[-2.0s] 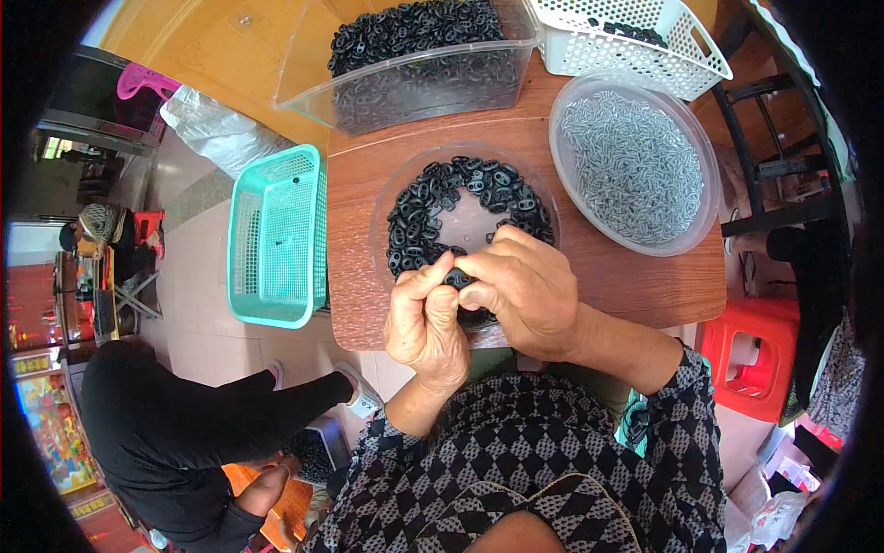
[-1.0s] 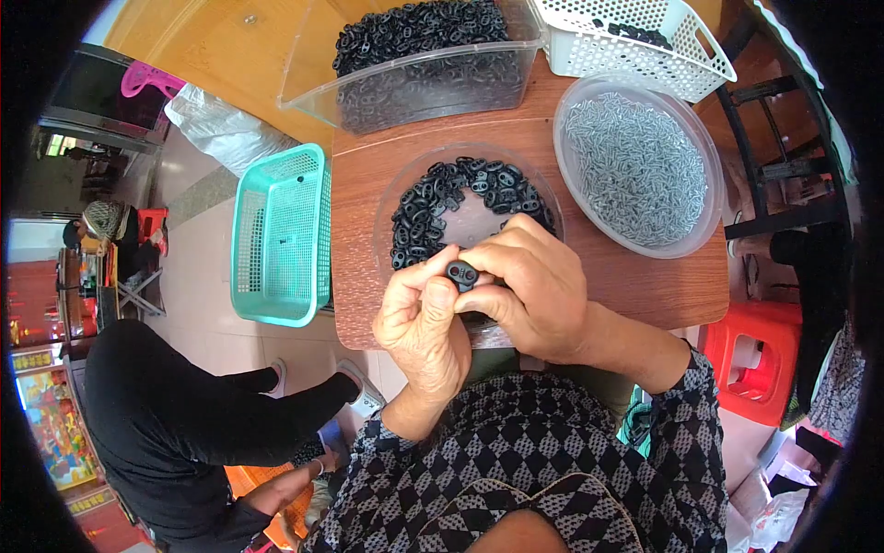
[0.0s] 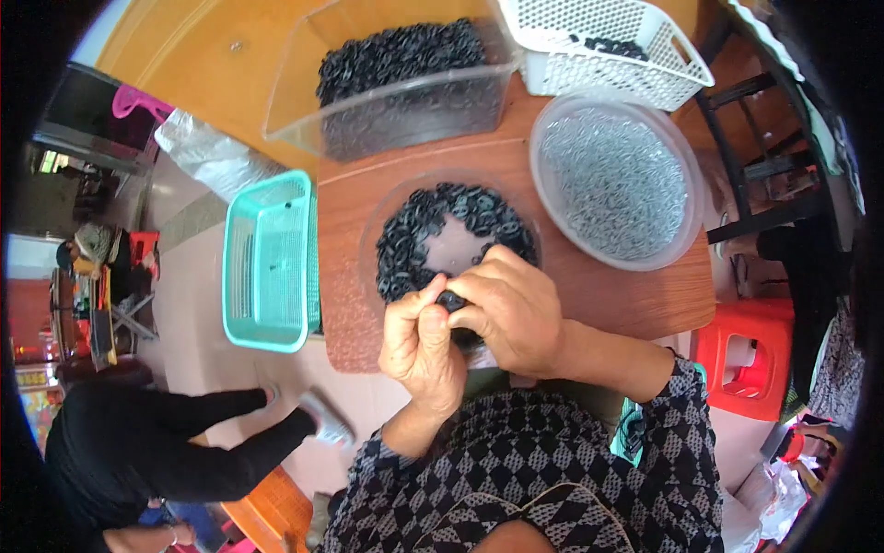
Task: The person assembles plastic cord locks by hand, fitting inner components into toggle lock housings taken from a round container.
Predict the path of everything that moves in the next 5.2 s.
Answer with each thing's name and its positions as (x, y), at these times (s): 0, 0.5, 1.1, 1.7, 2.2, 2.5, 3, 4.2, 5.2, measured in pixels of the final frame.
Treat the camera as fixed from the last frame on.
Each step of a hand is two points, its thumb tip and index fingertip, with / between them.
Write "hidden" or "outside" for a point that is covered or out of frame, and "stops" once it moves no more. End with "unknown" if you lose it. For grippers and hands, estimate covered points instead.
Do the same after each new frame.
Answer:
small black cord lock plunger: hidden hidden hidden hidden hidden hidden (424, 268) (436, 277) (469, 258)
small metal spring: hidden hidden hidden hidden hidden hidden hidden (517, 172) (479, 258)
left hand: (431, 310)/(429, 289) (420, 252)/(417, 237) (434, 221)/(439, 213) (393, 266)/(402, 256) (407, 273)/(407, 263) (415, 275)/(415, 265) (429, 274)/(422, 268) (427, 271)/(430, 275) (466, 259)/(465, 248)
right hand: (457, 315)/(462, 285) (621, 29)/(619, 15) (608, 41)/(607, 26) (533, 160)/(528, 152) (500, 178)/(499, 175) (505, 179)/(505, 176) (519, 167)/(527, 164) (523, 180)/(521, 174) (486, 264)/(478, 245)

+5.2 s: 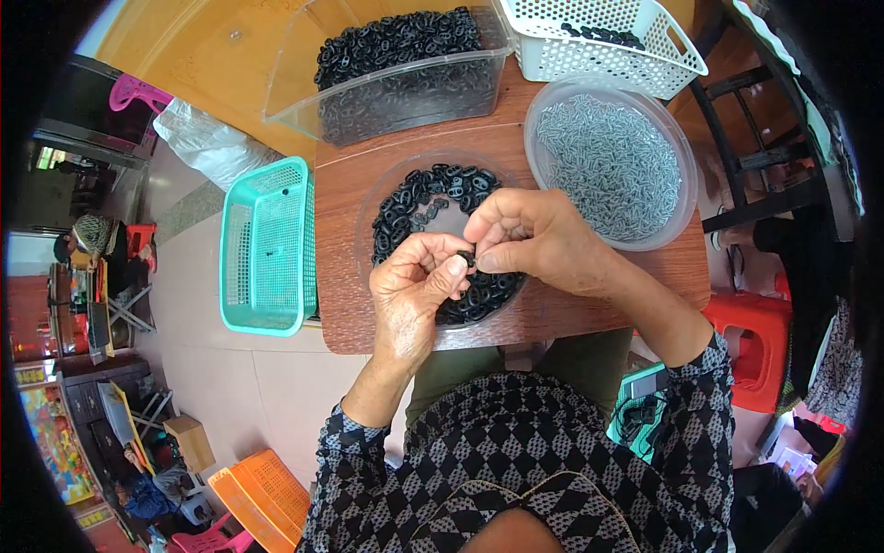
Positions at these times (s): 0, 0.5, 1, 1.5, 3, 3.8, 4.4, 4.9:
small black cord lock plunger: (466, 259) (465, 262) (460, 259) (452, 248) (388, 210) (427, 227) (451, 247) (434, 237)
small metal spring: (475, 259) (473, 258) (470, 255) (464, 245) (395, 201) (434, 222) (458, 240) (438, 229)
left hand: (462, 259)/(461, 247) (461, 265)/(462, 255) (462, 263)/(458, 257) (448, 249)/(448, 246) (378, 207)/(380, 193) (422, 229)/(422, 216) (444, 246)/(447, 236) (421, 239)/(427, 228)
right hand: (483, 264)/(474, 244) (480, 264)/(475, 239) (477, 257)/(477, 235) (480, 243)/(470, 231) (482, 204)/(476, 199) (482, 243)/(473, 227) (482, 230)/(474, 215) (466, 250)/(455, 226)

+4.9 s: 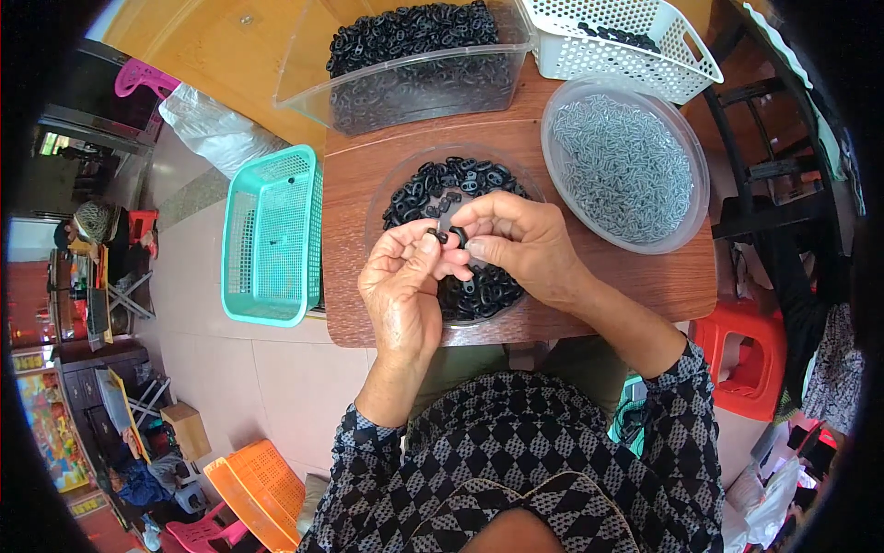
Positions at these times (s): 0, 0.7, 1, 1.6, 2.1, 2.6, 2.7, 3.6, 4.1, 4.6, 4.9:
small black cord lock plunger: (437, 236) (453, 254) (457, 250) (445, 254) (454, 264) (451, 256) (454, 256) (454, 256) (455, 254) (462, 255) (463, 255)
small metal spring: (441, 228) (457, 244) (460, 240) (446, 244) (457, 256) hidden hidden hidden hidden (467, 247) (468, 246)
left hand: (424, 238)/(430, 228) (441, 253)/(442, 244) (449, 250)/(450, 244) (431, 253)/(436, 248) (444, 263)/(445, 256) (442, 255)/(444, 249) (444, 257)/(445, 250) (443, 254)/(448, 250) (450, 253)/(446, 244) stops
right hand: (468, 249)/(458, 226) (487, 234)/(470, 213) (488, 235)/(469, 215) (472, 251)/(455, 244) (475, 244)/(465, 232) (477, 253)/(471, 242) (478, 255)/(474, 240) (475, 247)/(465, 236) (479, 234)/(467, 224) stops

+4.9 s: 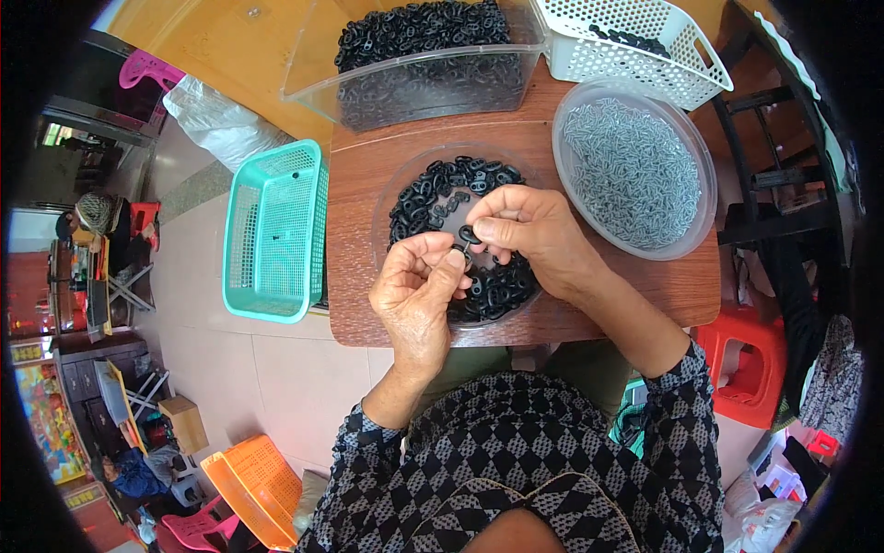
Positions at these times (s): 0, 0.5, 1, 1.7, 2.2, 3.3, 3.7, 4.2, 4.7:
right hand: (477, 228)/(472, 225) (478, 232)/(472, 229) (478, 234)/(472, 230) (474, 239)/(470, 235) (476, 242)/(470, 237) (478, 250)/(470, 241) (474, 246)/(467, 239) (477, 253)/(467, 236) (484, 252)/(474, 237)

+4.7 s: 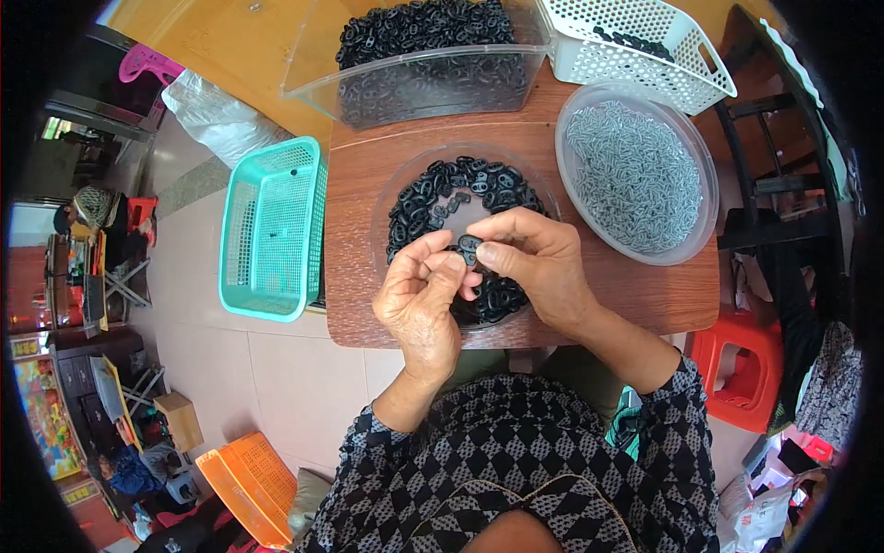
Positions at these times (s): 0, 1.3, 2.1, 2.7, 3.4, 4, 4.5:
black oval cord lock housing: (468, 249) (470, 254) (467, 257) (465, 267) hidden hidden hidden
left hand: (454, 257)/(444, 237) (463, 271)/(457, 240) (460, 276)/(449, 250) (460, 288)/(448, 266) (425, 236)/(424, 219) (462, 247)/(464, 226) (461, 234)/(461, 221)
right hand: (485, 251)/(475, 236) (479, 276)/(471, 244) (478, 273)/(474, 243) (472, 281)/(471, 261) (643, 11)/outside (578, 116)/(572, 104) (556, 152)/(552, 140)

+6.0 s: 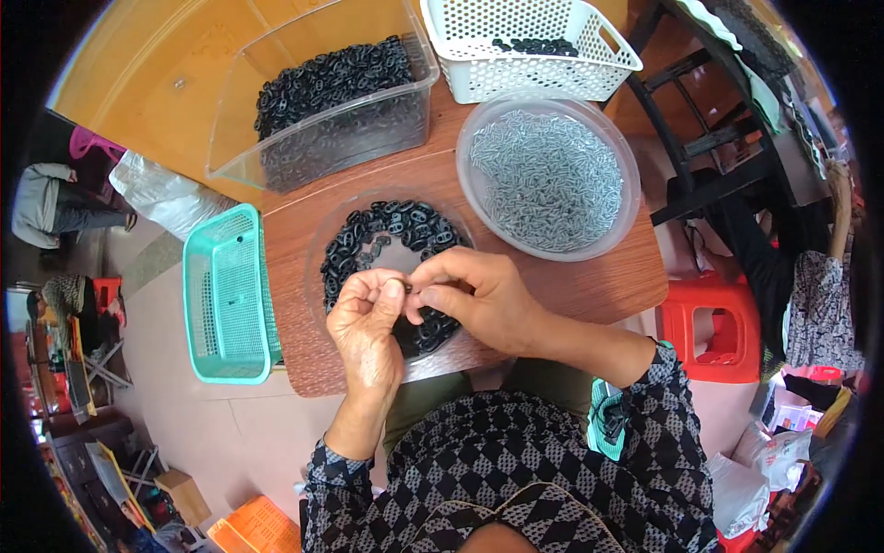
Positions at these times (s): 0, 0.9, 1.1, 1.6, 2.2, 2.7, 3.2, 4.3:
small black cord lock plunger: (406, 286) (434, 275) (431, 277) (423, 278) (447, 257) (454, 253) (463, 262) (462, 262)
left hand: (396, 283)/(399, 281) (421, 271)/(427, 266) (420, 271)/(425, 269) (413, 271)/(419, 269) (439, 248)/(444, 242) (449, 255)/(450, 240) (461, 272)/(460, 253) (459, 268)/(459, 254)
right hand: (429, 291)/(426, 287) (522, 172)/(529, 170) (520, 169)/(530, 170) (510, 175)/(516, 175) (492, 226)/(495, 220) (472, 255)/(466, 245) unknown

